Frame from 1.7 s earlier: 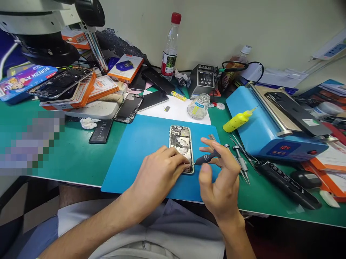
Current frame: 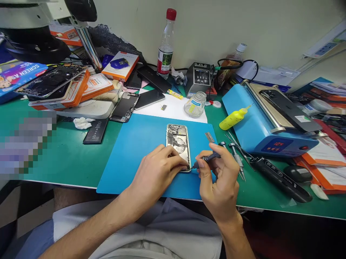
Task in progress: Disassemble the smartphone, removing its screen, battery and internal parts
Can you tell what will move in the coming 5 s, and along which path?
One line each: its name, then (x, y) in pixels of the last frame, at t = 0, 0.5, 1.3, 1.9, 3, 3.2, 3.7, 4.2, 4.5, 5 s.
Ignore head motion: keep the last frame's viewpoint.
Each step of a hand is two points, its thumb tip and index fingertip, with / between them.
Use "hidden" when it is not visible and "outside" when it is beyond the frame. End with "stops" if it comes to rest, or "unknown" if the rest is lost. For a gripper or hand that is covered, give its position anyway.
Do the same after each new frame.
dark grey precision screwdriver: (207, 159) (205, 162) (218, 155) (210, 158) (224, 156) (222, 156) (223, 155) (207, 151) (208, 151) (212, 152)
small black phone module: hidden hidden hidden hidden hidden hidden (157, 142) (150, 152) (150, 144) (152, 142)
left hand: (183, 163)/(186, 166) (180, 163)/(183, 161) (184, 163)/(184, 165) (182, 163)/(184, 164) (181, 168)/(186, 164) (174, 163)/(178, 154) (152, 145)/(153, 136) (148, 149)/(149, 150) (149, 143)/(148, 143) (149, 142)/(154, 139)
right hand: (198, 162)/(212, 144) (204, 168)/(208, 147) (210, 155)/(226, 142) (204, 158)/(215, 143) (224, 152)/(237, 143) (223, 152)/(235, 143) (226, 150)/(237, 141) (206, 148)/(211, 135) (206, 148)/(212, 135) (211, 148)/(216, 134)

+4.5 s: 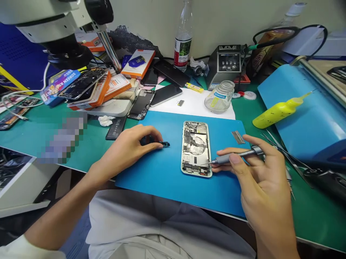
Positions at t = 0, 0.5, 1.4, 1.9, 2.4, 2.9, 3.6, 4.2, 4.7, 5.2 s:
dark grey precision screwdriver: (236, 156) (242, 159) (256, 158) (202, 135) (210, 156) (200, 156) (205, 157) (199, 160) (201, 158) (251, 158)
small black phone module: (164, 144) (167, 142) (170, 107) stops
left hand: (163, 143)/(162, 143) (163, 141)/(168, 139) (167, 141)/(173, 137) (176, 156)/(177, 158) (178, 161)/(178, 162) (178, 160)/(176, 162) (178, 159)/(176, 162) (176, 159)/(178, 161) (185, 164)/(183, 168) (186, 170)/(184, 170)
right hand: (233, 153)/(242, 136) (241, 153)/(247, 135) (246, 152)/(274, 136) (192, 138)/(203, 114) (197, 158)/(211, 135) (190, 160)/(198, 139) (192, 159)/(201, 139) (195, 170)/(192, 144) (190, 162)/(201, 138) (241, 153)/(243, 134)

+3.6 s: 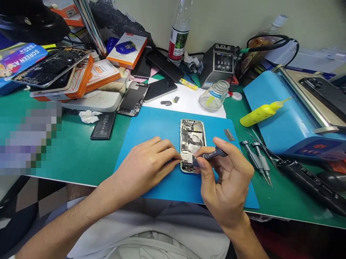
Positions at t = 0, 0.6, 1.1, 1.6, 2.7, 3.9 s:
dark grey precision screwdriver: (209, 156) (204, 160) (206, 159) (243, 154) (248, 159) (248, 159)
silver precision screwdriver: (255, 160) (255, 160) (255, 160) hidden (218, 134) (252, 154)
left hand: (179, 159)/(176, 162) (178, 159)/(178, 161) (186, 163)/(182, 167) (187, 169)/(184, 169) (183, 161)/(182, 167) (182, 163)/(181, 169)
right hand: (195, 158)/(209, 140) (199, 170)/(206, 147) (193, 162)/(215, 140) (236, 151)/(238, 133) (207, 138)/(234, 116) unknown

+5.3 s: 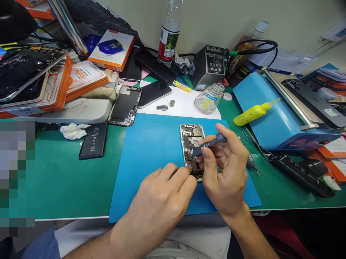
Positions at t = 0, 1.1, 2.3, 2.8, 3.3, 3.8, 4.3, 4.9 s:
grey-blue precision screwdriver: (208, 145) (215, 146) (217, 146) (214, 152) (214, 151) (226, 146) (222, 144) (220, 144)
left hand: (188, 181)/(190, 186) (180, 160)/(182, 163) (178, 161)/(182, 163) (174, 157)/(178, 161) (184, 156)/(188, 159) (185, 158)/(187, 161) (188, 160)/(187, 164) (187, 160)/(188, 164)
right hand: (201, 151)/(218, 124) (200, 152)/(223, 128) (203, 151)/(225, 127) (210, 158)/(221, 132) (207, 156)/(224, 131) (212, 148)/(233, 126) (211, 146)/(229, 125) (218, 142)/(227, 126)

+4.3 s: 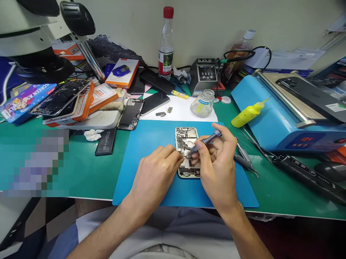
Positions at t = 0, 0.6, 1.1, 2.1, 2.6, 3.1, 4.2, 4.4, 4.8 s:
grey-blue precision screwdriver: (205, 142) (204, 142) (221, 143) (218, 142) (207, 158) (200, 154) (197, 156) (198, 156) (196, 153)
tiny metal bracket: hidden (183, 157) (170, 144) (148, 123) (146, 126) stops
left hand: (180, 158)/(179, 162) (180, 158)/(180, 162) (144, 123)/(144, 125) (143, 122)/(148, 125) (159, 147)/(163, 146) (169, 159)/(170, 162) (179, 164)/(179, 164) (179, 166)/(178, 168) (167, 161)/(169, 166)
right hand: (197, 143)/(210, 125) (200, 139)/(211, 126) (212, 140)/(230, 125) (211, 141)/(226, 125) (193, 161)/(210, 140) (191, 159)/(203, 137) (191, 163)/(200, 140) (189, 160)/(201, 138) (186, 158)/(195, 136)

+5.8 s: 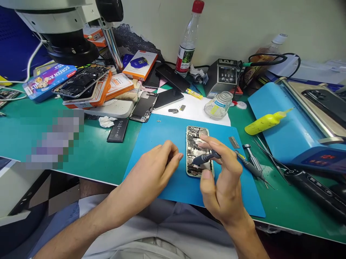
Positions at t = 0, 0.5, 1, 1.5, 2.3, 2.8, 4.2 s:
grey-blue precision screwdriver: (205, 158) (216, 155) (237, 156) (252, 161) (251, 162) (214, 163) (222, 162)
left hand: (181, 154)/(176, 162) (188, 164)/(188, 167) (185, 166)/(186, 173) (169, 119)/(168, 122) (166, 116)/(171, 121) (166, 115)/(167, 117) (186, 167)/(187, 172)
right hand: (202, 166)/(209, 141) (204, 159)/(226, 137) (225, 155)/(251, 139) (237, 159)/(267, 143) (236, 160)/(269, 144) (200, 168)/(220, 146) (204, 165)/(226, 144)

